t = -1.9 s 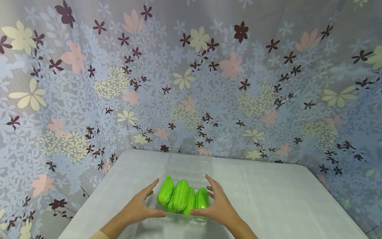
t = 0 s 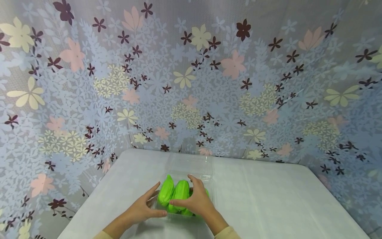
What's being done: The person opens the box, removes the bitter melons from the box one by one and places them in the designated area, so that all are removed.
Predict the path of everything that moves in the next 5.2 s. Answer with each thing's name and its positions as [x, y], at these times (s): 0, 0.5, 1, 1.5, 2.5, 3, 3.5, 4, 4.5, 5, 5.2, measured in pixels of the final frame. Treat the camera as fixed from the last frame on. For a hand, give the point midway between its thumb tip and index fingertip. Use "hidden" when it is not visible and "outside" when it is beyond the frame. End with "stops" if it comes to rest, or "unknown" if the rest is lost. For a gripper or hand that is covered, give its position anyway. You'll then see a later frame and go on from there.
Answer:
green bitter melon: [181, 195] [181, 194] [180, 193] [185, 189] [219, 189] [237, 196] [247, 198] stops
right hand: [185, 186] [185, 185] [183, 186] [188, 183] [221, 182] [238, 189] [249, 192] [247, 194] [249, 184] [240, 178] [233, 175]

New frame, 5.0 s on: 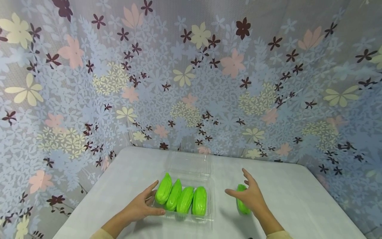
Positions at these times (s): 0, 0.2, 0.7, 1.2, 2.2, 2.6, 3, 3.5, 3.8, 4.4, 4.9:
green bitter melon: [164, 189] [164, 189] [164, 189] [164, 189] [164, 189] [164, 189] [165, 189] [165, 189] [167, 188] [173, 186] [186, 183]
right hand: [238, 177] [231, 174] [211, 173] [194, 178] [175, 178] [171, 178] [168, 182] [168, 183] [169, 182] [176, 180] [189, 177]

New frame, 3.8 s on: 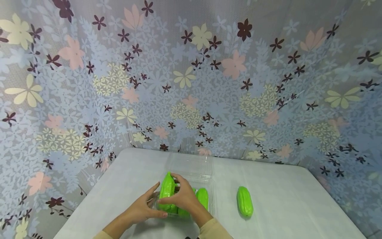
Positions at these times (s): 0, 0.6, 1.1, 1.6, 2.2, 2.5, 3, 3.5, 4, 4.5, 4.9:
green bitter melon: [167, 191] [174, 188] [187, 185] [207, 185] [231, 186] [245, 190] [261, 200] [259, 202] stops
right hand: [170, 184] [177, 182] [190, 179] [209, 178] [232, 181] [247, 184] [262, 193] [260, 195] [264, 183] [255, 174] [235, 174]

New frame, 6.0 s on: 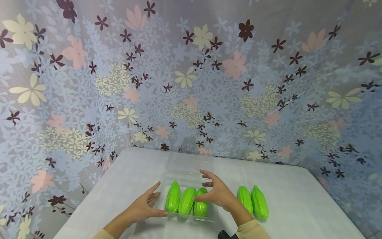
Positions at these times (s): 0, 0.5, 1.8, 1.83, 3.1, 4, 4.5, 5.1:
green bitter melon: [187, 202] [187, 202] [182, 197] [182, 197] [202, 190] [234, 191] [251, 195] [271, 199]
right hand: [201, 181] [192, 187] [183, 192] [183, 192] [204, 184] [236, 185] [253, 188] [273, 190]

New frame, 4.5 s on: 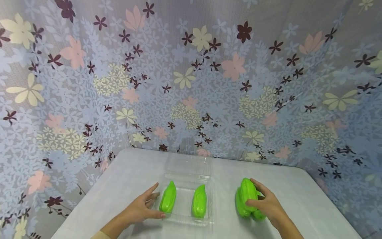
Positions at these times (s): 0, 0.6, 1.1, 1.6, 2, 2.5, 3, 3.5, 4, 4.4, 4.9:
green bitter melon: [249, 195] [269, 199] [273, 207] stops
green bitter melon: [199, 202] [199, 202] [199, 202] [199, 202] [199, 202] [199, 202] [199, 202] [199, 202] [199, 202] [199, 202] [191, 200]
right hand: [251, 188] [271, 191] [277, 200] [277, 195] [275, 190] [264, 185] [244, 183] [225, 181] [212, 182] [201, 189] [197, 193]

